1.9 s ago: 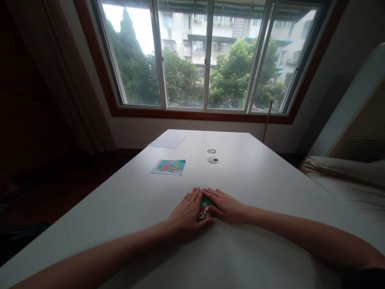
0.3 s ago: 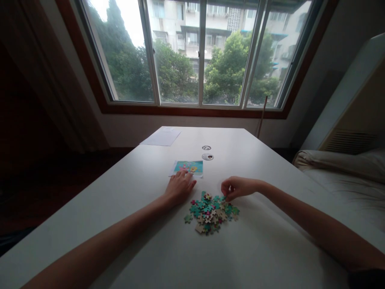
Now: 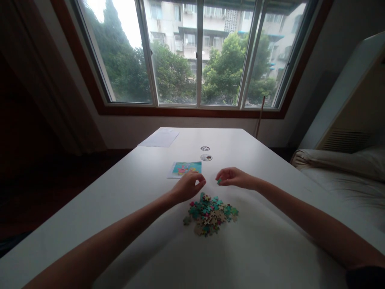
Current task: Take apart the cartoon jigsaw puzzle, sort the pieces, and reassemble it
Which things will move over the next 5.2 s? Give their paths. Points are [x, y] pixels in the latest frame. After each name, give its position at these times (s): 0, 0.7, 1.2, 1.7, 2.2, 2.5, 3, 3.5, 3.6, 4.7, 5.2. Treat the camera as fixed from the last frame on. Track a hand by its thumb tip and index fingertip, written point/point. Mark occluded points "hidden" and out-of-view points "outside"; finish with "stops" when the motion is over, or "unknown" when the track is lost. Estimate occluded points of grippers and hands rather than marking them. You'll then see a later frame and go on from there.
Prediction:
green puzzle piece: [220, 182] [214, 178] [209, 165] [206, 166] stops
teal edge puzzle piece: hidden hidden hidden [201, 194] [200, 191] [210, 180] [212, 181] [214, 175] [213, 174] [206, 169] [206, 169]
left hand: [205, 182]/[205, 184] [212, 178]/[211, 181] [201, 191]/[204, 191] [201, 196]/[206, 195] [199, 191]/[197, 190] [208, 180]/[205, 181] [211, 183]/[207, 181] [205, 188]/[204, 186] [204, 192]/[205, 190] [204, 198]/[209, 199] [206, 201]/[208, 202]
right hand: [222, 185]/[217, 181] [216, 183]/[215, 176] [211, 166]/[211, 164] [208, 165]/[208, 164] [211, 168]/[210, 167] [215, 184]/[215, 181] [217, 184]/[216, 182] [219, 177]/[219, 177] [219, 176]/[219, 176] [215, 174]/[214, 174] [216, 198]/[214, 199]

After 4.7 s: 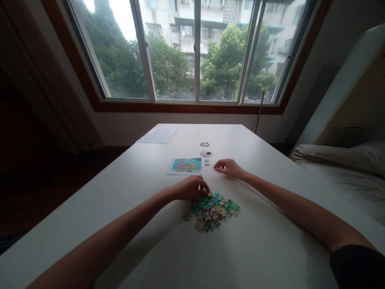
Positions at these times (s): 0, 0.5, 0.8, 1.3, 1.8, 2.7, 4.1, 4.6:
beige and pink puzzle piece: [209, 195] [211, 197] [212, 198] [211, 198] [213, 186] [207, 175] stops
left hand: [206, 194]/[211, 195] [208, 197]/[209, 198] [210, 198]/[211, 198] [210, 200]/[210, 198] [212, 184]/[212, 185] [197, 194]/[199, 195] [211, 188]/[209, 193] [208, 184]/[207, 189]
right hand: [216, 170]/[215, 170] [218, 194]/[216, 195] [216, 200]/[215, 197] [215, 200]/[214, 197] [218, 188]/[217, 187] [215, 181]/[211, 180] [216, 190]/[215, 188] [218, 187]/[216, 186]

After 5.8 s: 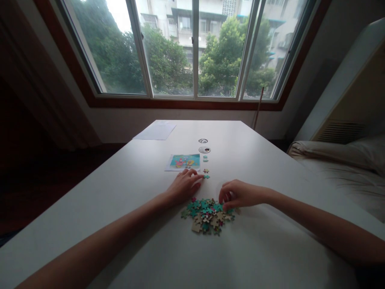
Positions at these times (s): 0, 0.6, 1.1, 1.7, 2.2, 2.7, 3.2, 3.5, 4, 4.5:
teal puzzle piece: [223, 206] [214, 186] [212, 178] stops
dark multicolored puzzle piece: hidden hidden hidden hidden hidden [214, 202] [211, 188] [210, 187] [214, 169] [206, 165]
left hand: [199, 184]/[205, 177] [212, 185]/[212, 188] [209, 178]/[208, 182] [204, 187]/[205, 190] [213, 203]/[216, 201] [213, 203]/[212, 201] [211, 184]/[210, 187] [210, 183]/[209, 185] [199, 178]/[197, 181] [192, 182]/[194, 183]
right hand: [226, 210]/[221, 204] [215, 186]/[216, 185] [219, 181]/[218, 179] [219, 178]/[219, 179] [220, 176]/[219, 175] [221, 177]/[219, 177] [217, 182]/[215, 179] [214, 192]/[212, 183] [216, 173]/[216, 168] [207, 163]/[207, 162]

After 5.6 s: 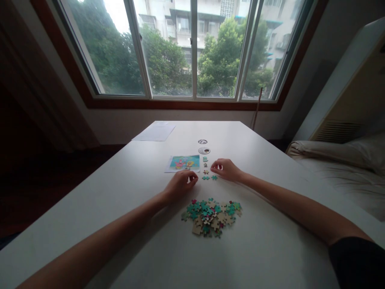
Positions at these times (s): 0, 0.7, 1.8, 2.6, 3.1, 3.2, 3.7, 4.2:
pile of puzzle pieces: [211, 218] [211, 218] [218, 220] [212, 219] stops
green and teal puzzle piece: hidden hidden [234, 207] [214, 181] [216, 183] [216, 183] [215, 157] [212, 158]
left hand: [195, 179]/[197, 181] [205, 181]/[209, 179] [211, 203]/[216, 204] [213, 184]/[211, 190] [214, 186]/[211, 191] [213, 185]/[211, 190] [197, 159]/[204, 158] [199, 161]/[205, 160]
right hand: [212, 169]/[212, 170] [218, 183]/[216, 183] [238, 216]/[234, 207] [217, 186]/[219, 183] [222, 185]/[220, 184] [222, 186]/[220, 185] [219, 157]/[218, 158] [215, 158]/[215, 159]

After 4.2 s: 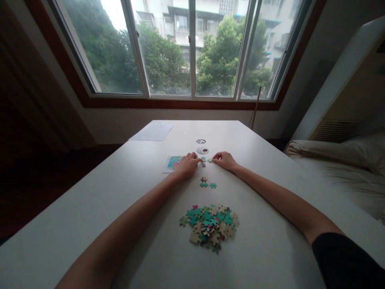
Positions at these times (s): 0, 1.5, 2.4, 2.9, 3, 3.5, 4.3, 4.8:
multicolored puzzle piece: hidden [216, 189] [212, 186] [213, 180] stops
left hand: [197, 163]/[203, 162] [214, 199]/[215, 199] [209, 184]/[208, 189] [198, 182]/[206, 181] [198, 182]/[206, 181] [197, 182]/[205, 180] [203, 188]/[208, 190] [209, 185]/[208, 189]
right hand: [213, 160]/[213, 160] [219, 184]/[220, 189] [220, 186]/[219, 187] [218, 179]/[218, 179] [218, 180]/[218, 180] [218, 186]/[216, 185] [215, 188]/[214, 189] [215, 186]/[215, 188]

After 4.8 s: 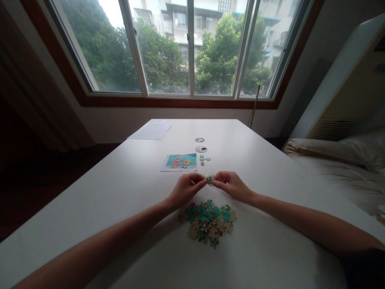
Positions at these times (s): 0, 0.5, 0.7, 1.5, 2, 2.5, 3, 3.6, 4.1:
green patterned puzzle piece: [209, 181] [209, 183] [211, 167] [207, 163] stops
teal patterned puzzle piece: hidden hidden hidden hidden [221, 208] [209, 184] [207, 183] [210, 178] [213, 163]
left hand: [207, 182]/[206, 185] [206, 184]/[205, 187] [201, 180]/[200, 184] [197, 179]/[196, 183] [198, 179]/[197, 184] [206, 188]/[206, 189] [209, 186]/[207, 190] [205, 185]/[205, 187] [203, 202]/[212, 203]
right hand: [212, 182]/[213, 185] [213, 183]/[215, 185] [215, 169]/[216, 170] [207, 164]/[206, 163] [227, 214]/[220, 207] [213, 189]/[214, 187] [209, 186]/[212, 185] [214, 185]/[212, 177] [215, 165]/[215, 162]

